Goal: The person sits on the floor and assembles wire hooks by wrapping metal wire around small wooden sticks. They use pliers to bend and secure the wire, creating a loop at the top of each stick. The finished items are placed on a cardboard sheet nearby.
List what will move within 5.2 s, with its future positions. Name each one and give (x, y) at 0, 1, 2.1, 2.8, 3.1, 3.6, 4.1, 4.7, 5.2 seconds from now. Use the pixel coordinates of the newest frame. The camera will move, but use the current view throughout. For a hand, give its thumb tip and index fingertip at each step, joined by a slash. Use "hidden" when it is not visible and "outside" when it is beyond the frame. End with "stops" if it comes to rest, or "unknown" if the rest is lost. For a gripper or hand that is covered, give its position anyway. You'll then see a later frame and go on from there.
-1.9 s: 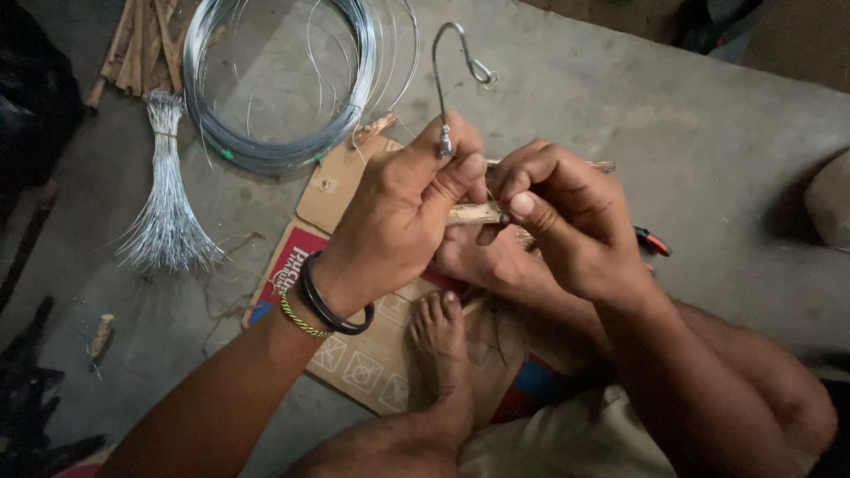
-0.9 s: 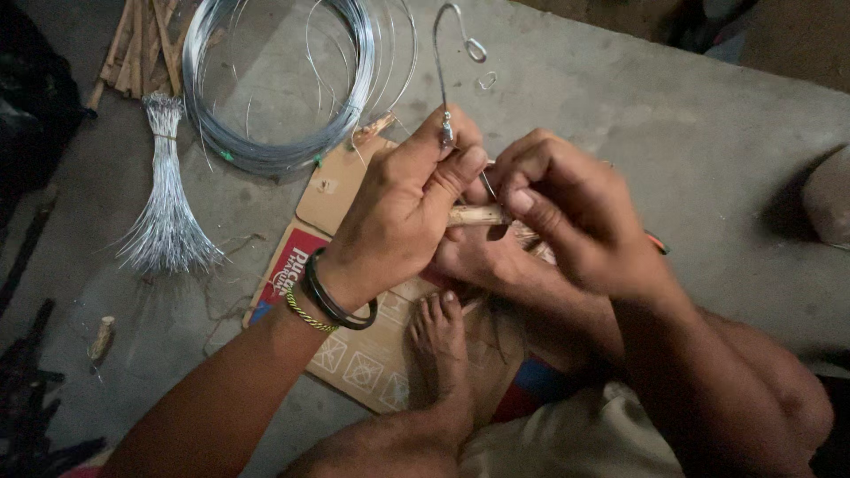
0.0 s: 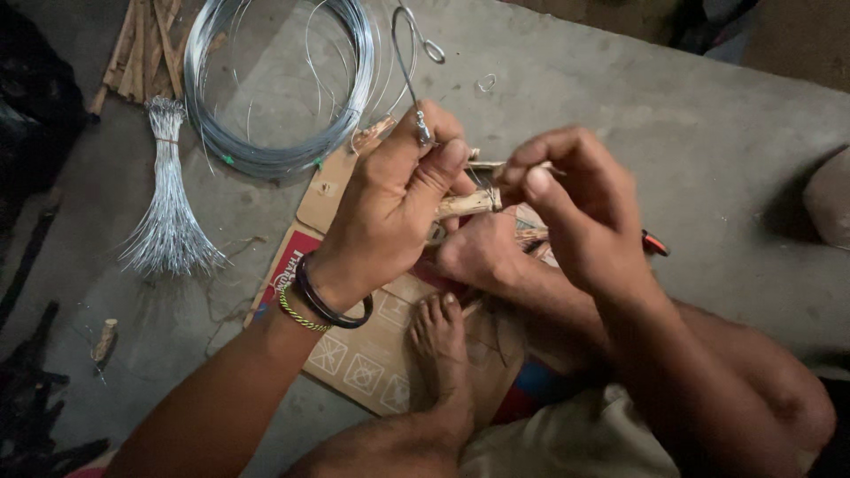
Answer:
wire hook with wooden stick: (424, 135) (437, 168) (397, 145) (400, 161) (398, 176) (417, 198) (453, 229) (429, 193) (428, 183)
black and orange wire cutters: (651, 243) (651, 243) (610, 225) (561, 285) (517, 284) (527, 281) (537, 266) (529, 249) (537, 268)
left hand: (460, 147)/(458, 159) (453, 182)/(443, 184) (424, 157)/(404, 179) (428, 165)/(420, 184) (427, 176)/(423, 198) (451, 208)/(425, 207) (481, 241)/(456, 238) (471, 200)/(439, 207) (459, 193)/(429, 198)
right hand: (529, 179)/(523, 166) (484, 212)/(488, 205) (612, 248)/(629, 207) (546, 319)/(540, 275) (500, 313)/(501, 264) (511, 319)/(509, 288) (541, 315)/(553, 237) (517, 275)/(532, 240) (519, 304)/(507, 273)

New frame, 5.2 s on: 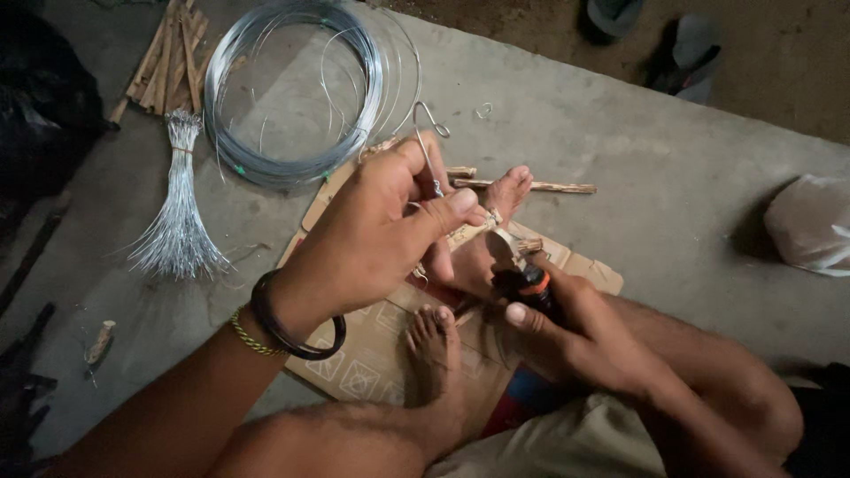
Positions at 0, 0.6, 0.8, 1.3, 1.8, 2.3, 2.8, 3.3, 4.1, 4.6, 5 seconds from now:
wire hook with wooden stick: (438, 190) (433, 171) (443, 156) (440, 146) (450, 158) (455, 162) (460, 171) (466, 174) (464, 180) (492, 194) (495, 196)
black and orange wire cutters: (529, 276) (526, 280) (530, 284) (536, 282) (553, 280) (559, 272) (560, 257) (555, 269) (539, 275) stops
left hand: (465, 199)/(438, 204) (460, 173)/(436, 185) (466, 156)/(443, 170) (464, 149)/(452, 155) (477, 161)/(463, 169) (483, 158)/(470, 170) (490, 169)/(474, 164) (493, 175)/(475, 184) (490, 190)/(469, 190) (500, 217)/(489, 190) (506, 220)/(495, 192)
right hand: (512, 310)/(500, 283) (506, 311)/(506, 270) (518, 311)/(515, 264) (524, 318)/(518, 267) (555, 326)/(561, 287) (558, 314)/(568, 266) (545, 285)/(557, 243) (532, 295)/(535, 274) (523, 298)/(515, 269) (528, 300)/(540, 274) (517, 307)/(515, 271)

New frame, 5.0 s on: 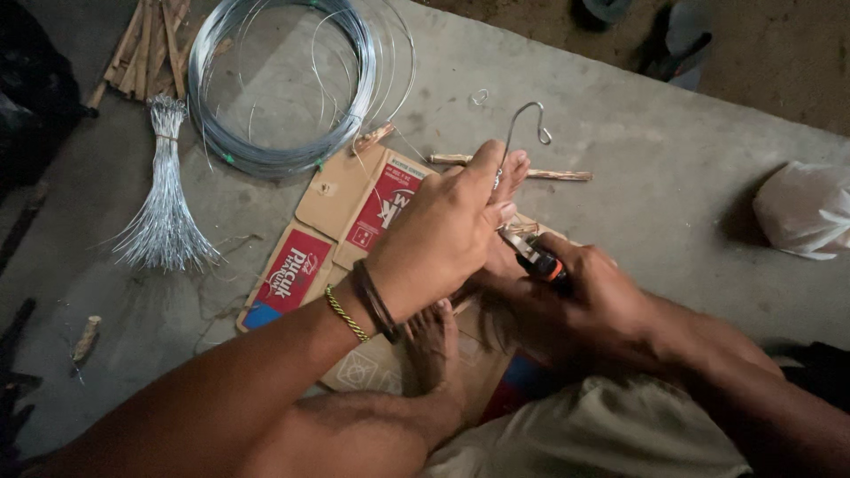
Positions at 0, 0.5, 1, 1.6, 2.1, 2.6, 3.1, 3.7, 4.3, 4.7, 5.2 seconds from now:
wire hook with wooden stick: (498, 178) (496, 178) (436, 148) (410, 159) (447, 169) (461, 174) (469, 184) (460, 177) (432, 149) (430, 129) (433, 123)
black and orange wire cutters: (542, 264) (532, 259) (549, 249) (470, 305) (477, 303) (489, 300) (503, 293) (502, 288) (588, 222) (632, 218) (632, 218)
left hand: (509, 203)/(498, 174) (511, 185)/(500, 174) (479, 159)/(455, 157) (443, 144)/(449, 151) (495, 155)/(492, 173) (515, 159)/(501, 186) (516, 156)/(498, 176) (503, 153)/(497, 172) (487, 185)/(467, 170) (474, 209)/(478, 178) (473, 200)/(477, 174)
right hand: (518, 293)/(515, 257) (514, 286)/(505, 253) (517, 265)/(504, 254) (448, 331)/(444, 302) (453, 323)/(444, 304) (460, 316)/(462, 296) (477, 306)/(498, 271) (463, 296)/(464, 282) (575, 237)/(596, 216) (518, 160)/(437, 155) (517, 159)/(441, 149)

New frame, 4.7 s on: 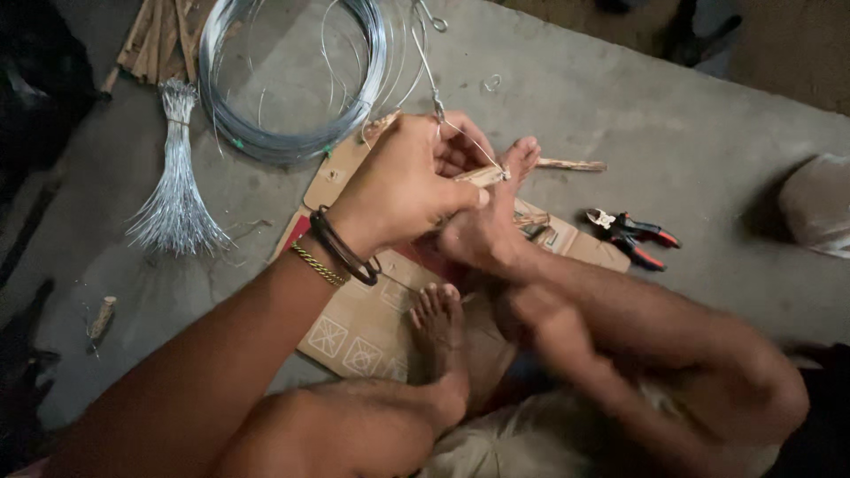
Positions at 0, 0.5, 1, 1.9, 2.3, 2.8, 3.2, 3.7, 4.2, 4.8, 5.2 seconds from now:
wire hook with wooden stick: (440, 112) (443, 106) (455, 130) (482, 144) (485, 150) (476, 162) (479, 178) (482, 166) (467, 133) (496, 166) (495, 165)
grey metal pliers: hidden hidden (509, 339) (517, 236) (529, 238) (536, 251) (535, 253) (549, 253) (578, 193) (602, 193) (598, 201)
left hand: (484, 195)/(489, 163) (484, 186)/(489, 159) (507, 161)/(497, 180) (513, 149)/(493, 184) (510, 156)/(503, 175) (521, 198)/(498, 184) (518, 192)/(520, 196) (517, 189)/(527, 184) (518, 152)/(505, 168) (509, 176)/(522, 167) (528, 177)/(521, 178)
right hand: (532, 145)/(448, 139) (531, 143)/(452, 133) (511, 358)/(503, 337) (529, 260)/(498, 222) (534, 262)/(509, 217) (543, 272)/(513, 237) (540, 275)/(507, 234) (551, 287)/(541, 243) (581, 218)/(576, 159) (625, 213)/(568, 166) (630, 203)/(568, 181)

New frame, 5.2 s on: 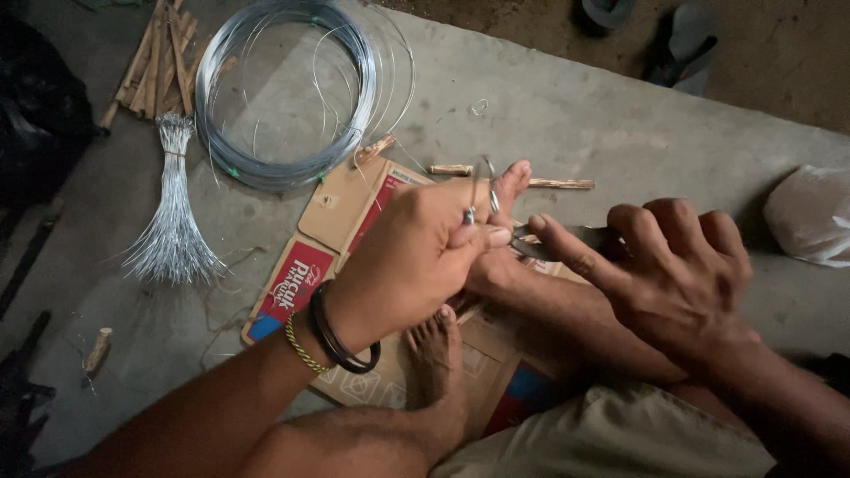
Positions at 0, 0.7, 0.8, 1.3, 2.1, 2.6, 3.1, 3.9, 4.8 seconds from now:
wire hook with wooden stick: (470, 216) (431, 198) (435, 204) (468, 240) (461, 228) (454, 226) (468, 234) (471, 232) (457, 222)
grey metal pliers: (578, 243) (513, 294) (511, 288) (592, 223) (566, 216) (590, 261) (594, 241) (590, 228) (625, 184)
left hand: (503, 228)/(496, 228) (475, 214)/(456, 239) (485, 212)/(440, 240) (500, 249)/(512, 240) (505, 242)/(485, 255) (497, 241)/(496, 240) (498, 253)/(503, 254) (504, 256)/(494, 261) (492, 246)/(497, 244)
right hand: (610, 244)/(547, 225) (519, 330)/(512, 263) (516, 326)/(509, 260) (551, 260)/(584, 214) (525, 247)/(546, 191) (568, 288)/(572, 256) (611, 256)/(591, 211) (599, 206)/(551, 193) (611, 208)/(596, 156)

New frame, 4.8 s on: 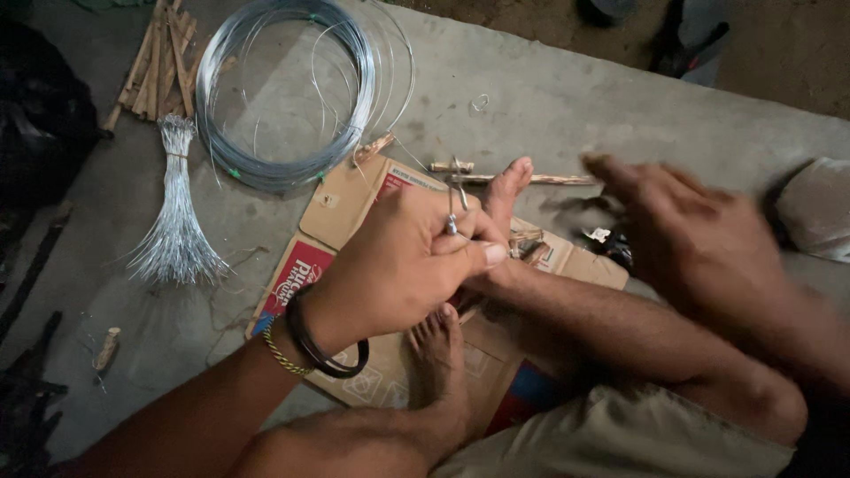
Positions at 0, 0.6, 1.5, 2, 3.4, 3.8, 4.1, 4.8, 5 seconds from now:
wire hook with wooden stick: (452, 226) (451, 239) (464, 251) (466, 252) (471, 275) (485, 298) (490, 304) (437, 213) (434, 218)
grey metal pliers: (624, 186) (521, 320) (527, 325) (533, 329) (542, 330) (549, 330) (547, 331) (543, 323) (503, 323)
left hand: (487, 251)/(493, 248) (503, 265)/(505, 268) (503, 279)/(502, 282) (507, 277)/(463, 286) (489, 303)/(466, 303) (488, 318)/(463, 327) (500, 323)/(496, 331) (483, 241)/(480, 240) (489, 240)/(483, 241)
right hand: (609, 211)/(595, 157) (514, 341)/(488, 307) (517, 344)/(497, 306) (525, 354)/(501, 300) (544, 363)/(521, 283) (576, 359)/(536, 301) (590, 378)/(530, 319) (531, 341)/(517, 307) (492, 342)/(481, 293)

